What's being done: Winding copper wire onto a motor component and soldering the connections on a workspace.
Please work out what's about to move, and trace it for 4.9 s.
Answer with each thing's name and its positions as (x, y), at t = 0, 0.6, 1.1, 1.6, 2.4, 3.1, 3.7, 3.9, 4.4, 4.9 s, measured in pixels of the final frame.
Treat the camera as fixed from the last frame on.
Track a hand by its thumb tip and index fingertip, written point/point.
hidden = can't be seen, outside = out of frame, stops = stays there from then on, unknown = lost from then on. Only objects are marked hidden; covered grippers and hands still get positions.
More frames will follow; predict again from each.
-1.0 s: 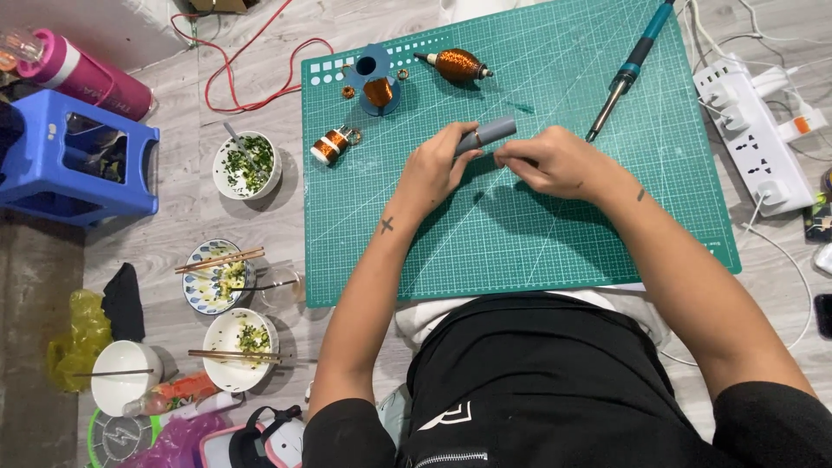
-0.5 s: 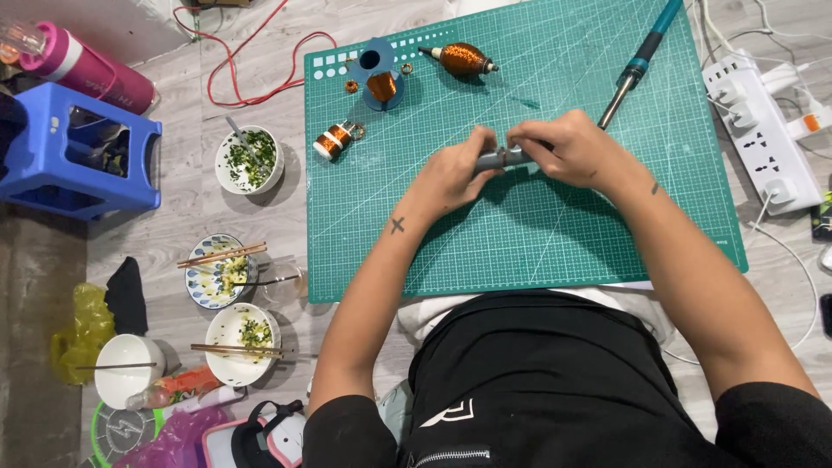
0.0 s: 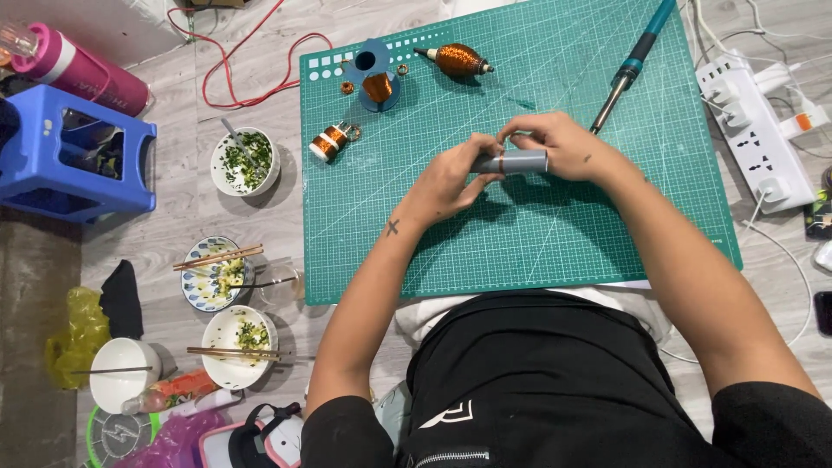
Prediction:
gray plastic tube with copper wire winding: (510, 162) (487, 138) (515, 175) (480, 133) (509, 176) (485, 156) (492, 158) (471, 130) (452, 108) (424, 97)
left hand: (497, 178)/(494, 154) (482, 158)/(479, 136) (502, 191)/(511, 162) (480, 149)/(471, 129) (500, 192)/(509, 160) (480, 173)/(485, 148) (491, 177)/(498, 143) (473, 146)/(474, 121) (451, 122)/(456, 107) (425, 108)/(434, 101)
right hand: (515, 145)/(504, 148) (507, 158)/(498, 158) (514, 131)/(503, 141) (501, 166)/(490, 172) (514, 137)/(506, 148) (506, 152)/(502, 156) (517, 144)/(510, 145) (508, 150)/(501, 155) (515, 135)/(499, 131) (527, 115)/(511, 109)

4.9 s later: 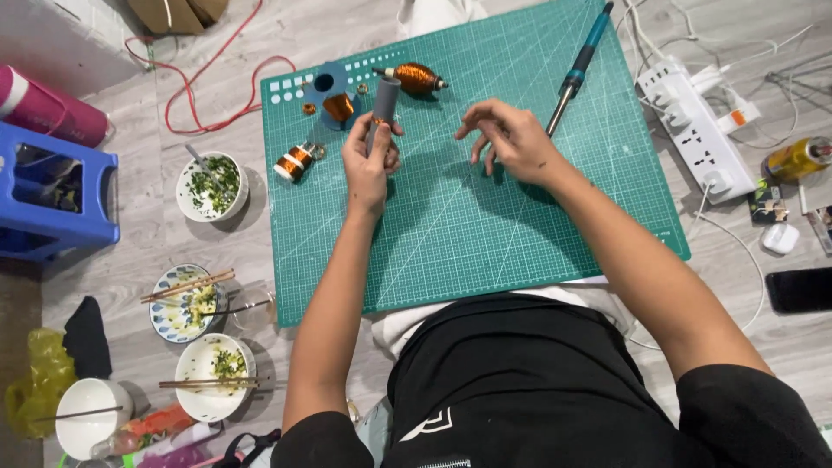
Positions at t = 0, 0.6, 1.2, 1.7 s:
gray plastic tube with copper wire winding: (382, 114) (371, 111) (368, 111) (415, 127)
left hand: (384, 125)/(392, 118) (372, 119)/(382, 113) (371, 122)/(378, 107) (411, 143)/(422, 130)
right hand: (481, 126)/(466, 121) (469, 144)/(459, 147) (465, 150)/(460, 131) (469, 134)/(465, 123)

